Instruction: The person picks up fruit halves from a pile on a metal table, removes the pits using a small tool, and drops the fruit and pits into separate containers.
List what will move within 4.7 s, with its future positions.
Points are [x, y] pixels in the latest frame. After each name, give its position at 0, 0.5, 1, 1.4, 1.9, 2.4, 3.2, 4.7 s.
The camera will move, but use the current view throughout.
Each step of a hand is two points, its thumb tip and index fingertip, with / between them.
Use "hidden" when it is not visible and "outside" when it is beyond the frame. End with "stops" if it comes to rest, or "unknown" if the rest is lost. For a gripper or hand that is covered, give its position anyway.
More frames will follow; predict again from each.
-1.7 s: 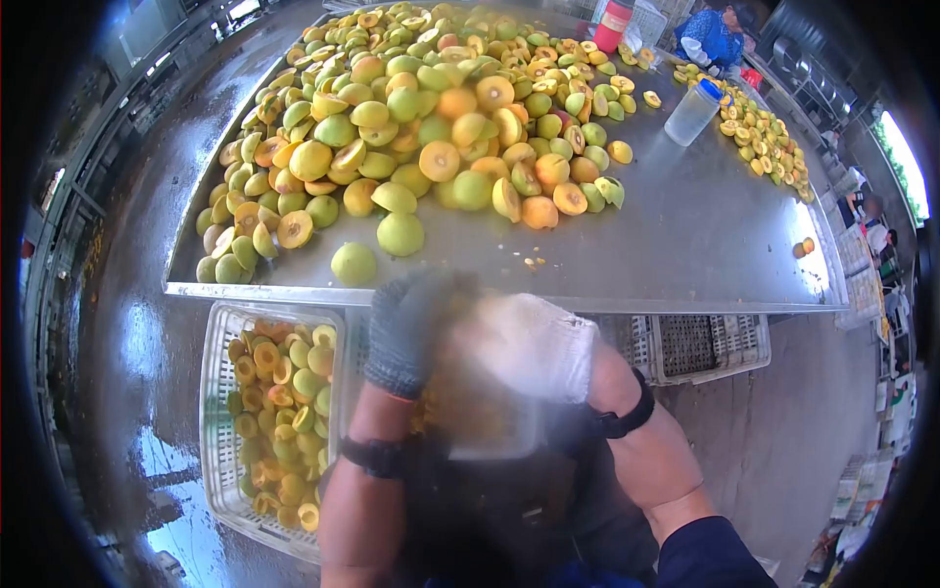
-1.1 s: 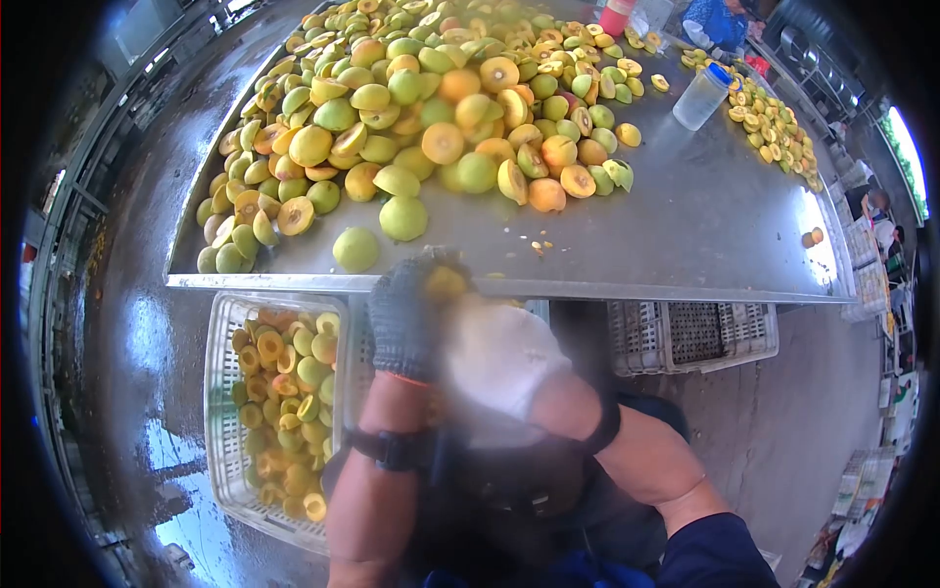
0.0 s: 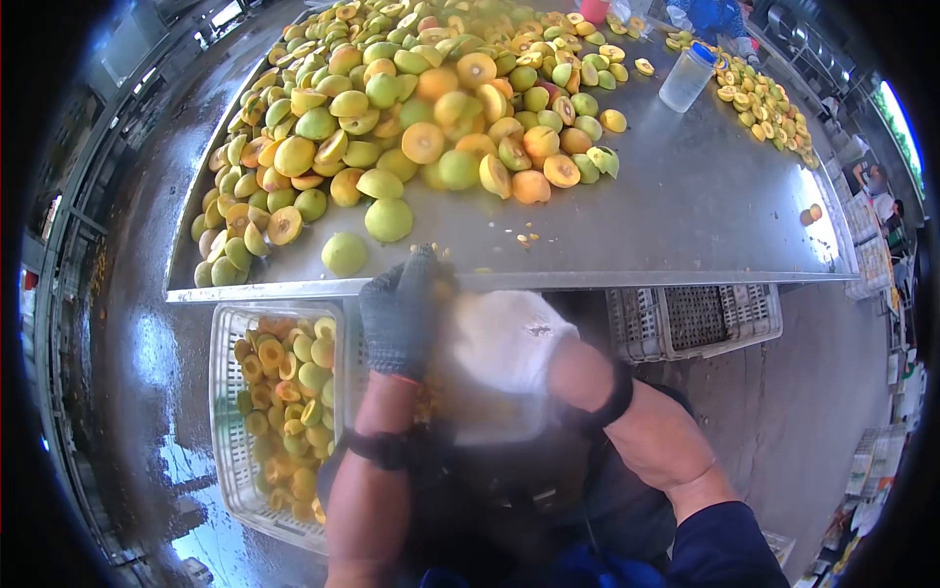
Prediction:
small pitting tool: hidden hidden [459, 323] [458, 302] [307, 235] [416, 269] [457, 304] hidden
yellow fruit half: [444, 293] [451, 287] [399, 295] hidden hidden hidden hidden hidden
green fruit half: [344, 253] [344, 253] [344, 253] [344, 253] [324, 254] [380, 295] [412, 286] [398, 305]
left hand: [435, 265]/[440, 268] [461, 284]/[446, 262] [345, 265]/[403, 257] [285, 304]/[289, 285] [255, 301]/[254, 287] [416, 316]/[353, 276] [395, 274]/[416, 245] [407, 303]/[402, 281]
right hand: [452, 342]/[464, 334] [452, 319]/[461, 327] [448, 351]/[444, 337] [449, 329]/[456, 294] [309, 265]/[330, 246] [384, 295]/[385, 271] [447, 324]/[459, 294] [405, 347]/[429, 332]

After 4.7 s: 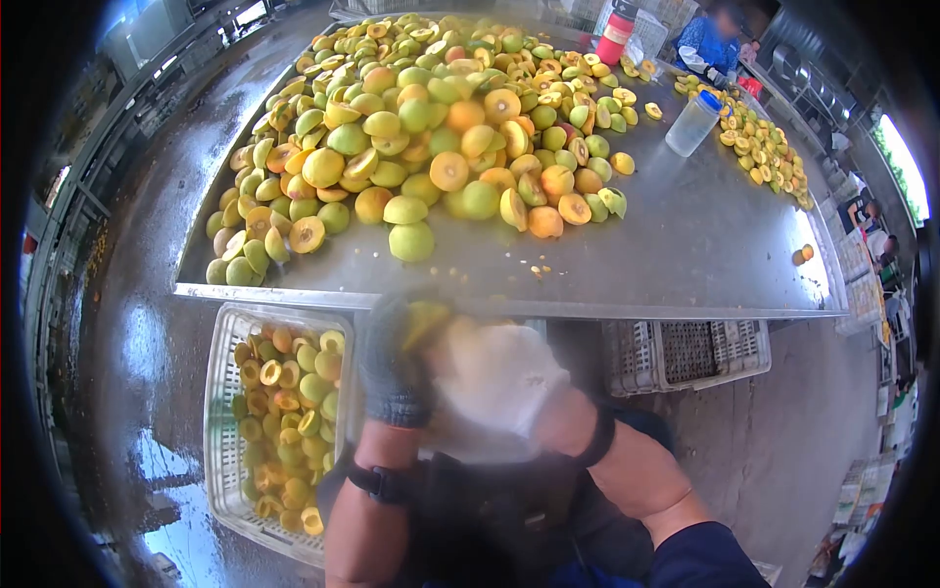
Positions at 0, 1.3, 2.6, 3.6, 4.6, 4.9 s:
small pitting tool: hidden hidden [440, 262] [490, 303] [494, 315] [477, 317]
green fruit half: [425, 322] [450, 299] hidden hidden hidden hidden
green fruit half: [411, 241] [411, 241] [411, 241] [449, 317] [450, 298] [445, 295]
left hand: [437, 319]/[433, 299] [436, 286]/[446, 276] [309, 330]/[288, 309] [404, 302]/[428, 285] [418, 277]/[448, 251] [420, 279]/[441, 257]
right hand: [435, 360]/[456, 348] [460, 342]/[473, 336] [430, 282]/[449, 257] [463, 319]/[493, 281] [474, 329]/[489, 310] [453, 335]/[472, 321]

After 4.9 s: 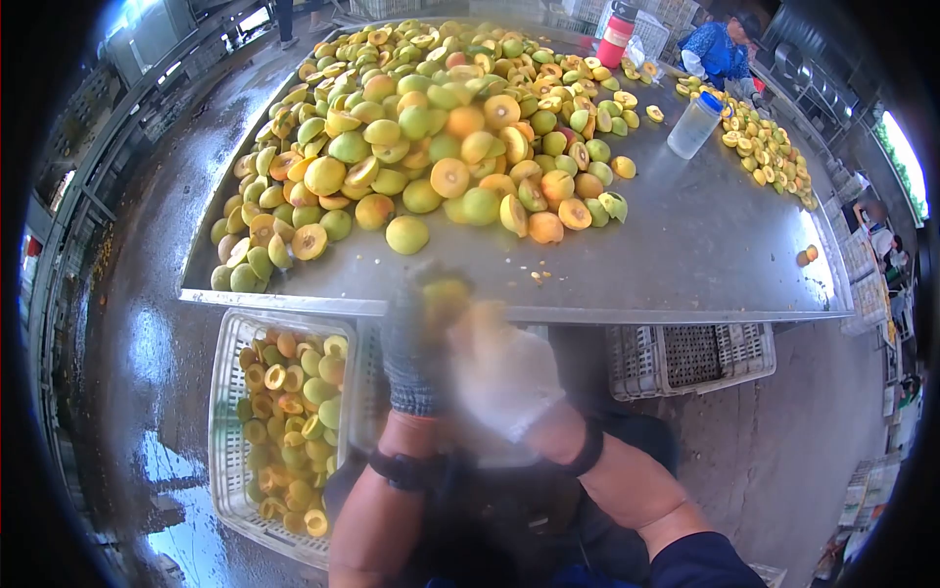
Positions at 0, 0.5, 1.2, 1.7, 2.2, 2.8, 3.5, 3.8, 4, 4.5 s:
small pitting tool: [473, 323] hidden hidden hidden hidden [511, 355] [440, 156] [436, 161] [431, 179] [417, 244]
green fruit half: [444, 301] [450, 312] [467, 322] [463, 308] [472, 317] [453, 321] hidden hidden hidden hidden
orange fruit half: [449, 178] [449, 178] [449, 178] [449, 178] [449, 178] [449, 178] [444, 177] [443, 182] [442, 206] [408, 256]
left hand: [416, 286]/[439, 264] [469, 310]/[470, 290] [483, 322]/[478, 301] [463, 307]/[462, 286] [484, 317]/[475, 295] [455, 298]/[460, 279] [289, 308]/[275, 302] [325, 302]/[317, 290] [351, 304]/[345, 292] [381, 288]/[359, 251]
right hand: [450, 341]/[468, 327] [462, 334]/[465, 347] [453, 366]/[460, 367] [467, 343]/[476, 347] [476, 350]/[487, 364] [495, 383]/[500, 392] [441, 192]/[451, 157] [437, 196]/[446, 167] [437, 219]/[438, 202] [388, 298]/[411, 230]

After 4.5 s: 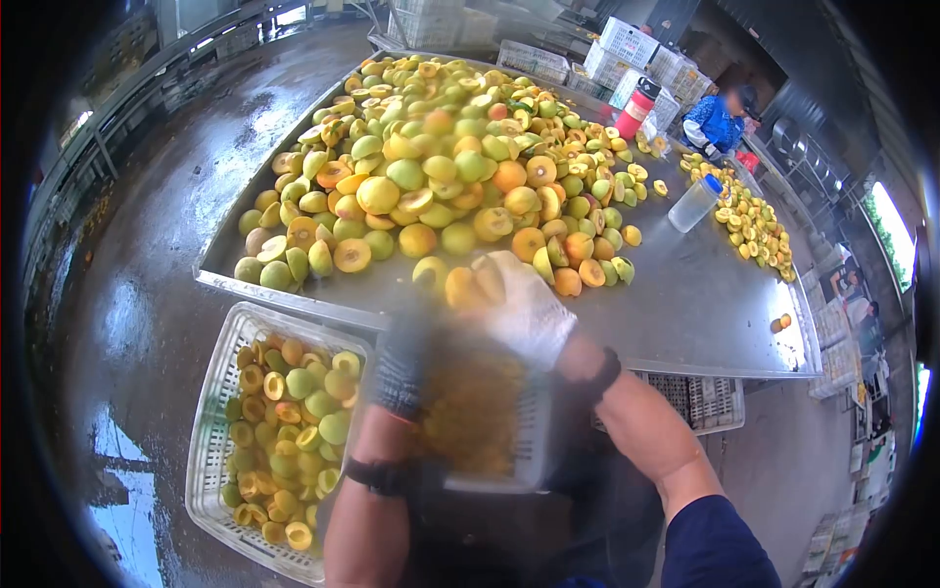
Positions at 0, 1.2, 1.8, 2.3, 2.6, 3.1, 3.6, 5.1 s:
small pitting tool: [489, 279] hidden [546, 354] [523, 356] hidden hidden hidden hidden
orange fruit half: [464, 288] [526, 342] [506, 333] [496, 331] [520, 346] [518, 341] [520, 349] [514, 372]
left hand: [452, 312]/[423, 275] [533, 354]/[519, 319] [474, 306]/[503, 301] [477, 316]/[491, 305] [519, 336]/[517, 332] [506, 315]/[524, 311] [543, 354]/[524, 334] [521, 384]/[515, 365]
right hand: [458, 322]/[481, 265] [560, 347]/[575, 317] [540, 361]/[544, 352] [507, 365]/[521, 365] [511, 380]/[509, 384] [517, 368]/[510, 378] [521, 368]/[504, 388] [522, 401]/[529, 400]

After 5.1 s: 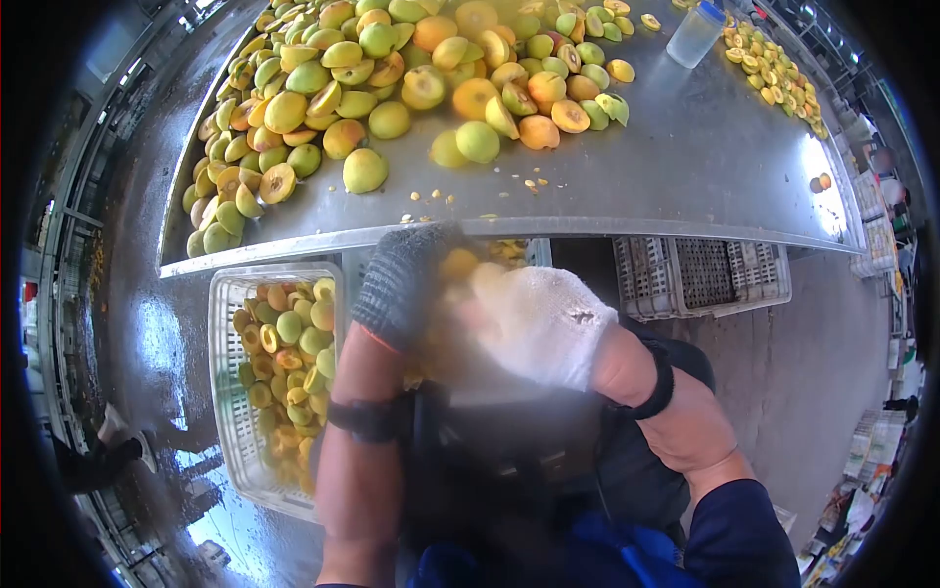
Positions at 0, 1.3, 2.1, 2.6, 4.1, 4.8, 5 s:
small pitting tool: hidden hidden [439, 204] [520, 193] [459, 238] [456, 252] [462, 257]
yellow-green fruit half: [364, 171] [357, 171] [410, 247] [481, 208] [417, 235] [426, 224] [439, 237]
left hand: [473, 279]/[461, 255] [283, 251]/[280, 243] [354, 227]/[391, 200] [446, 228]/[442, 218] [340, 220]/[402, 175] [417, 221]/[402, 184] [437, 249]/[440, 211]
right hand: [460, 309]/[482, 302] [357, 194]/[361, 157] [400, 240]/[399, 221] [490, 223]/[506, 167] [457, 266]/[461, 218] [429, 272]/[458, 261] [437, 293]/[457, 276]

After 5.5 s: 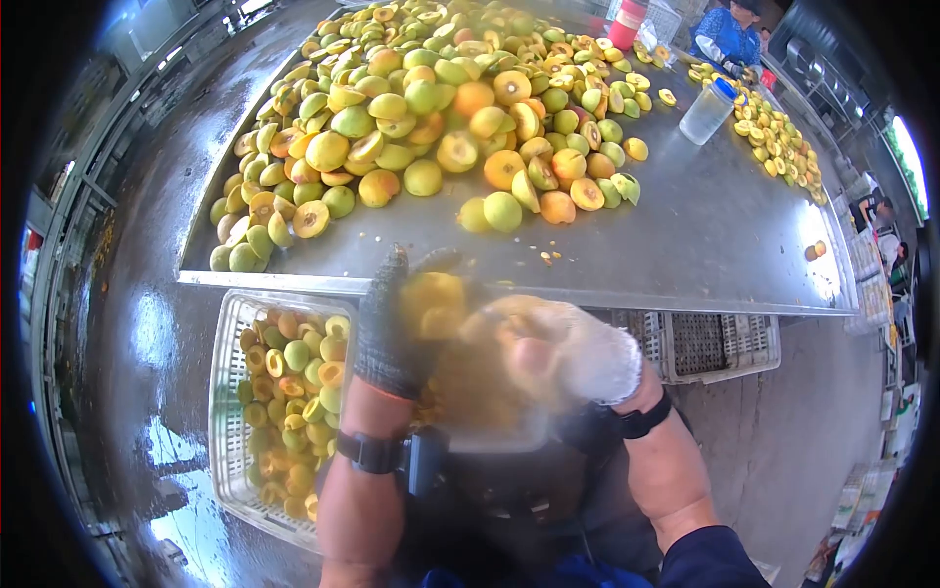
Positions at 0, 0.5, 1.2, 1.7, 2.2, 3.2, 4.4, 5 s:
small pitting tool: [507, 335] [519, 302] [496, 206] [503, 251] [536, 263] [506, 305] [483, 328] hidden
yellow-green fruit half: [433, 304] [403, 313] hidden hidden hidden hidden hidden hidden
green fruit half with yellow flesh: [502, 212] [502, 212] [496, 211] [459, 277] [448, 279] [461, 278] [454, 302] [461, 296]
left hand: [450, 285]/[457, 271] [417, 299]/[404, 256] [427, 383]/[420, 359] [353, 311]/[353, 267] [472, 288]/[456, 263] [435, 270]/[457, 233] [464, 300]/[466, 279] [479, 303]/[473, 281]
right hand: [503, 344]/[478, 340] [493, 304]/[495, 306] [496, 235]/[504, 202] [474, 277]/[469, 248] [522, 275]/[515, 256] [475, 312]/[491, 309] [467, 352]/[475, 338] [474, 317]/[474, 327]

